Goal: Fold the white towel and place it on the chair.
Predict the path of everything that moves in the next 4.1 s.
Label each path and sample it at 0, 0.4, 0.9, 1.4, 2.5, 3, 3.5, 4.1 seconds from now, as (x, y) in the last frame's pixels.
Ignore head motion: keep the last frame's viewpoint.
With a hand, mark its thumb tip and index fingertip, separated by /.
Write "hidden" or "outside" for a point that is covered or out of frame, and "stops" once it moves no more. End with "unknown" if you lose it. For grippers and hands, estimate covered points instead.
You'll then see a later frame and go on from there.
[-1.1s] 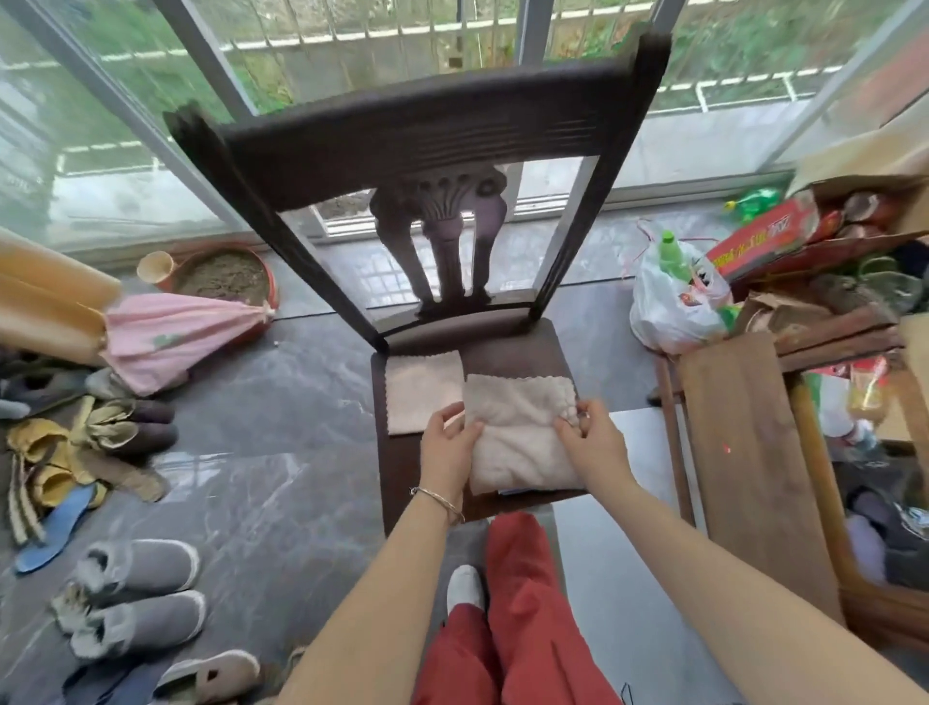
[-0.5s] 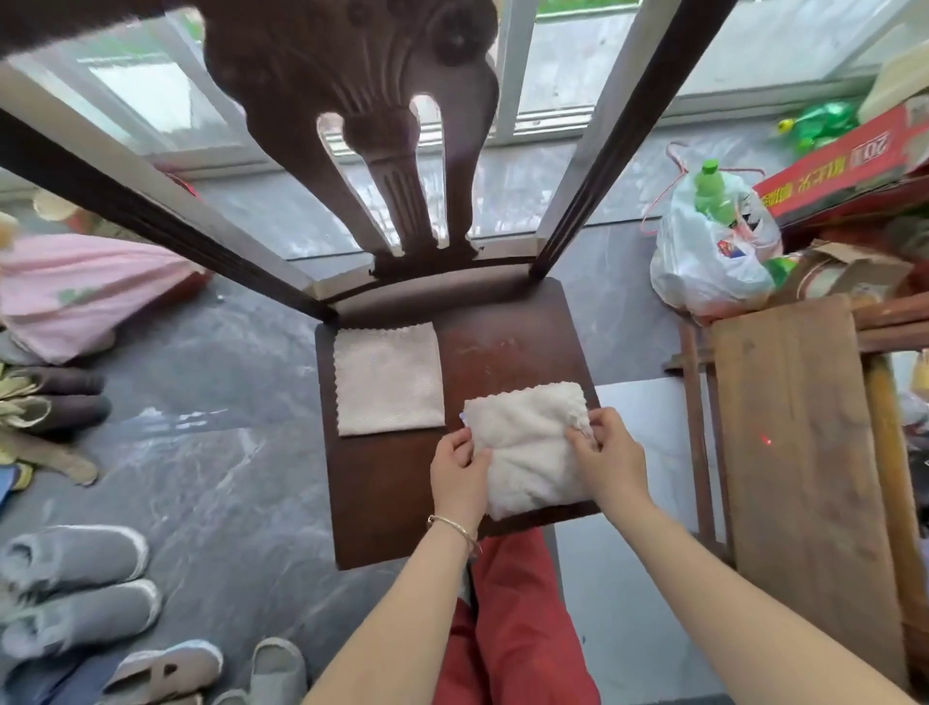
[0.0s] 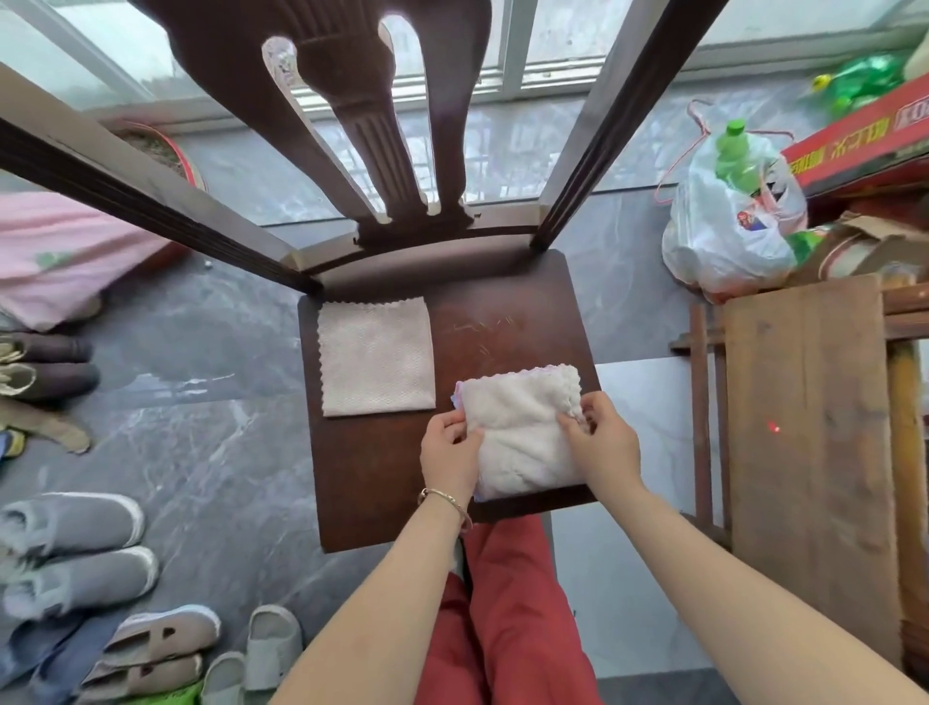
white fluffy folded towel: (523, 430) (520, 431) (517, 431) (470, 395) (370, 349) (448, 389) stops
purple-edged folded cloth: (457, 397) (457, 397) (455, 396) (410, 364) (310, 327) (383, 369) (388, 365) (388, 362)
left hand: (479, 432)/(471, 417) (477, 426)/(449, 424) (494, 424)/(478, 437) (437, 386)/(418, 394) (329, 340)/(317, 363) (409, 386)/(405, 407) (394, 392)/(381, 354) (423, 404)/(402, 365)
right hand: (564, 415)/(574, 418) (560, 413)/(576, 407) (551, 409)/(562, 418) (509, 379)/(515, 383) (405, 330)/(428, 334) (485, 364)/(501, 363) (486, 373)/(502, 329) (489, 381)/(497, 340)

